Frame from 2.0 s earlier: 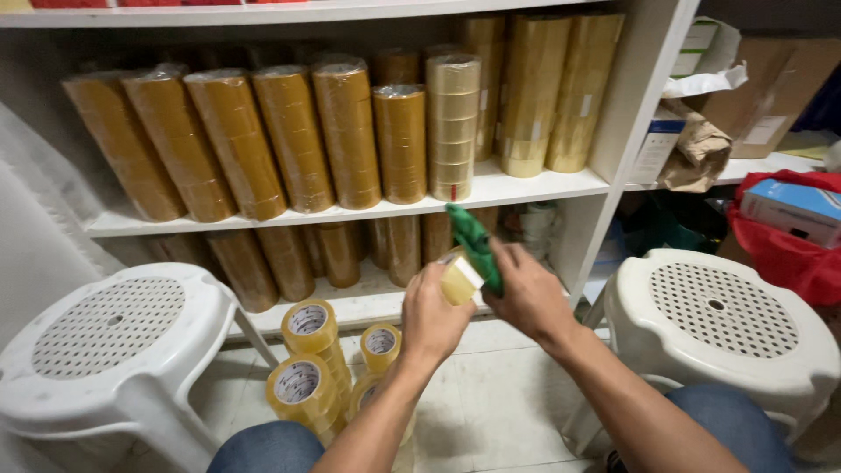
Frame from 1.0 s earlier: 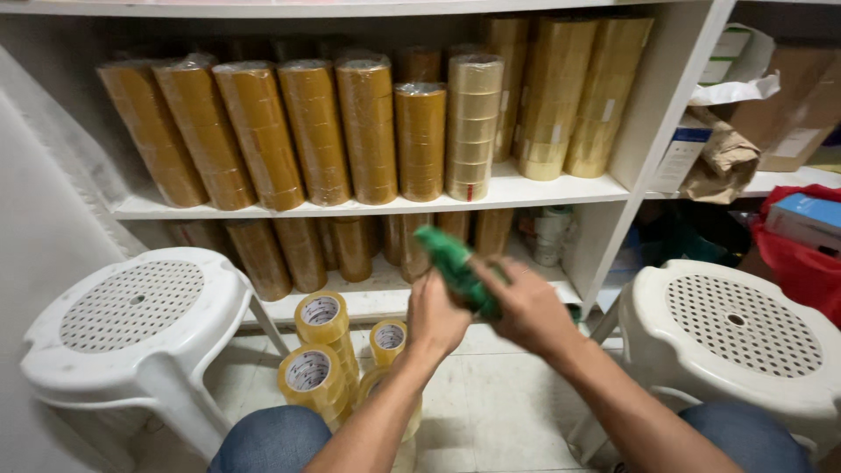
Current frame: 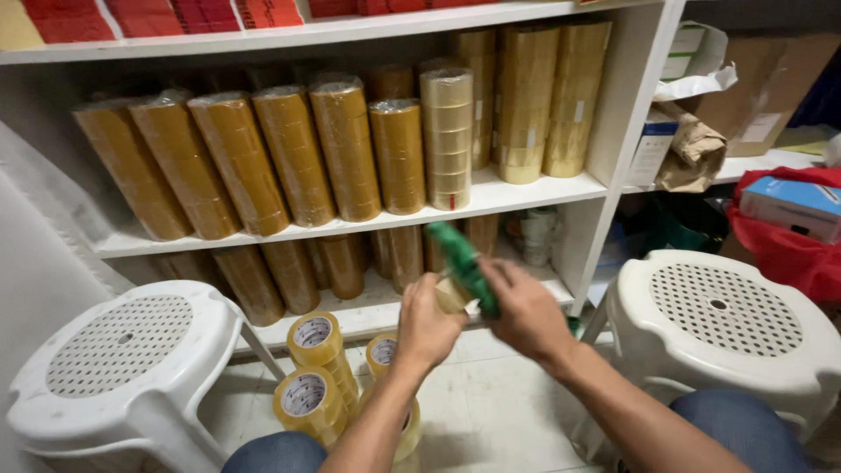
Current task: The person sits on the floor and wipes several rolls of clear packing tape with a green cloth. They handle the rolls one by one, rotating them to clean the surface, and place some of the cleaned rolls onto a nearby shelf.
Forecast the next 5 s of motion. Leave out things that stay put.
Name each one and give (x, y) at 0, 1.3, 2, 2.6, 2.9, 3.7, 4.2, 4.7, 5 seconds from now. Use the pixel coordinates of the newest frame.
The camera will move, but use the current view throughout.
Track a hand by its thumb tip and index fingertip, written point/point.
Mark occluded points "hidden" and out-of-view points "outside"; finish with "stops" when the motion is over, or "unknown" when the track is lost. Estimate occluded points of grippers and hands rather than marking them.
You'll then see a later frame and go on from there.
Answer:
clear packing tape roll: (452, 292) (444, 292) (450, 284) (442, 294) (464, 283) (446, 281) (446, 297) (447, 281) (432, 291)
green cloth: (464, 267) (455, 272) (472, 262) (454, 274) (500, 273) (436, 291) (458, 280) (479, 257) (449, 280)
left hand: (456, 316)/(447, 289) (455, 315)/(447, 277) (458, 307)/(445, 282) (455, 313)/(440, 293) (484, 308)/(458, 291) (449, 313)/(442, 302) (451, 314)/(446, 292) (454, 308)/(453, 282) (447, 309)/(439, 281)
right hand: (485, 313)/(474, 265) (483, 315)/(468, 264) (491, 309)/(477, 256) (474, 322)/(468, 273) (486, 292)/(495, 260) (470, 322)/(457, 276) (475, 318)/(471, 268) (477, 305)/(486, 255) (464, 314)/(466, 269)

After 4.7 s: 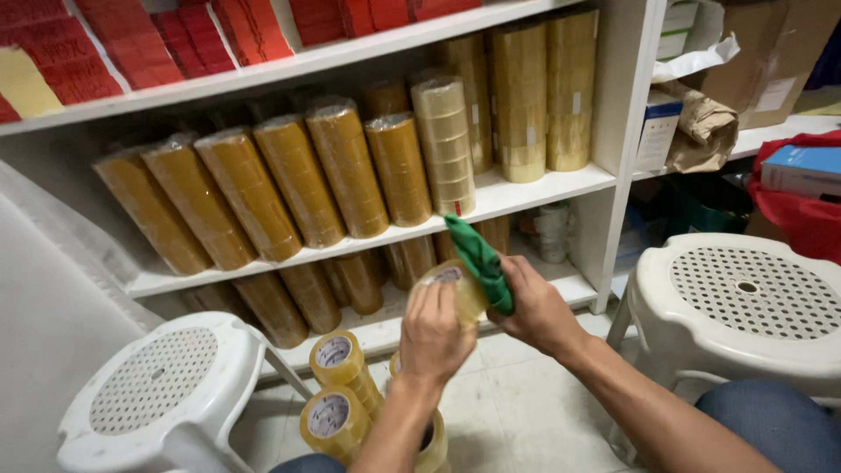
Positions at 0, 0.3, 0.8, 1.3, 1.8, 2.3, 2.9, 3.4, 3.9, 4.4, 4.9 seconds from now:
clear packing tape roll: (451, 292) (438, 303) (456, 303) (457, 297) (451, 297) (476, 293) (463, 294) (473, 298) (460, 297) (447, 293) (443, 286)
green cloth: (481, 264) (451, 291) (468, 273) (468, 269) (449, 294) (503, 271) (474, 259) (482, 262) (466, 265) (458, 276) (440, 297)
left hand: (461, 318)/(456, 293) (455, 319)/(443, 292) (461, 325)/(447, 296) (461, 319)/(448, 297) (459, 320)/(448, 303) (477, 324)/(462, 291) (460, 318)/(453, 294) (464, 319)/(462, 294) (459, 320)/(451, 294) (451, 320)/(440, 297) (448, 306)/(432, 292)
right hand: (484, 312)/(486, 261) (472, 323)/(467, 279) (488, 317)/(476, 268) (493, 323)/(477, 265) (483, 333)/(466, 283) (499, 301)/(503, 255) (498, 304)/(482, 262) (502, 306)/(487, 258) (488, 311)/(473, 262) (483, 326)/(463, 283) (476, 319)/(453, 277)

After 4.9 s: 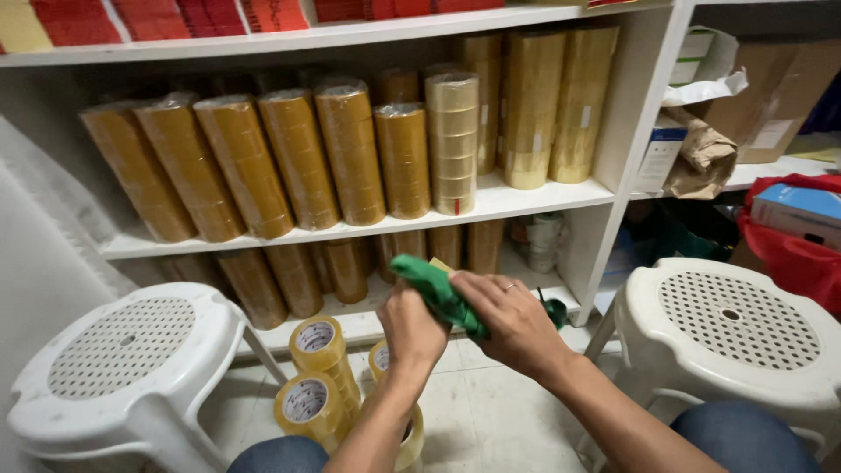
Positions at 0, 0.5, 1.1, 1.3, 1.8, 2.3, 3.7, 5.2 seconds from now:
clear packing tape roll: (440, 282) (440, 287) (439, 291) (439, 288) (442, 296) (455, 292) (457, 283) (456, 284)
green cloth: (438, 293) (459, 274) (458, 276) (456, 276) (457, 279) (471, 268) (473, 257) (474, 262)
left hand: (443, 303)/(428, 287) (443, 308)/(431, 280) (437, 308)/(430, 290) (447, 302)/(434, 285) (443, 314)/(436, 291) (452, 315)/(446, 286) stops
right hand: (470, 319)/(454, 274) (476, 320)/(468, 266) (472, 326)/(465, 262) (471, 324)/(468, 259) (472, 335)/(463, 261) (485, 323)/(473, 260) (491, 307)/(477, 246) (493, 310)/(475, 246)

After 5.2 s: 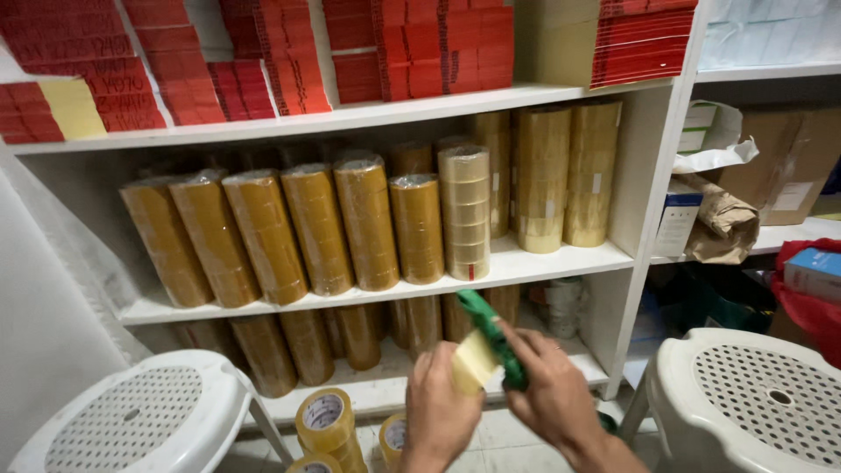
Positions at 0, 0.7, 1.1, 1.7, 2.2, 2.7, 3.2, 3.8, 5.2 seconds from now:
clear packing tape roll: (474, 360) (468, 365) (465, 340) (467, 375) (471, 366) (477, 369) (466, 372) (482, 363) (468, 378)
green cloth: (493, 336) (488, 344) (459, 355) (476, 350) (492, 341) (492, 342) (463, 374) (512, 332) (476, 358)
left hand: (465, 380)/(460, 359) (463, 382)/(456, 355) (465, 368)/(461, 347) (475, 370)/(463, 346) (469, 388)/(461, 365) (469, 389)/(466, 370) (467, 395)/(461, 375) (498, 388)/(473, 367) (467, 389)/(465, 369)
right hand: (514, 391)/(494, 321) (508, 392)/(487, 339) (504, 385)/(481, 345) (509, 384)/(487, 340) (519, 397)/(493, 331) (523, 397)/(491, 332) (515, 406)/(474, 352) (508, 378)/(512, 328) (493, 393)/(478, 342)

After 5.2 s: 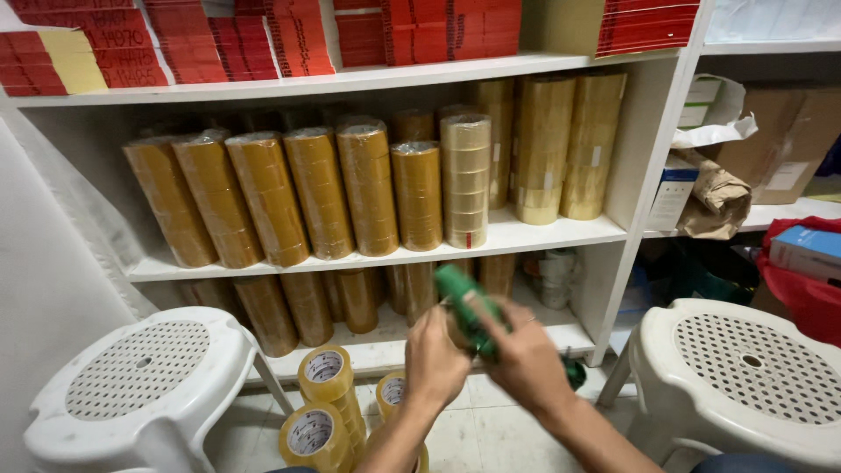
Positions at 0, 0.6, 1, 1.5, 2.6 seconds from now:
green cloth: (468, 309) (475, 300) (474, 307) (454, 320) (469, 305)

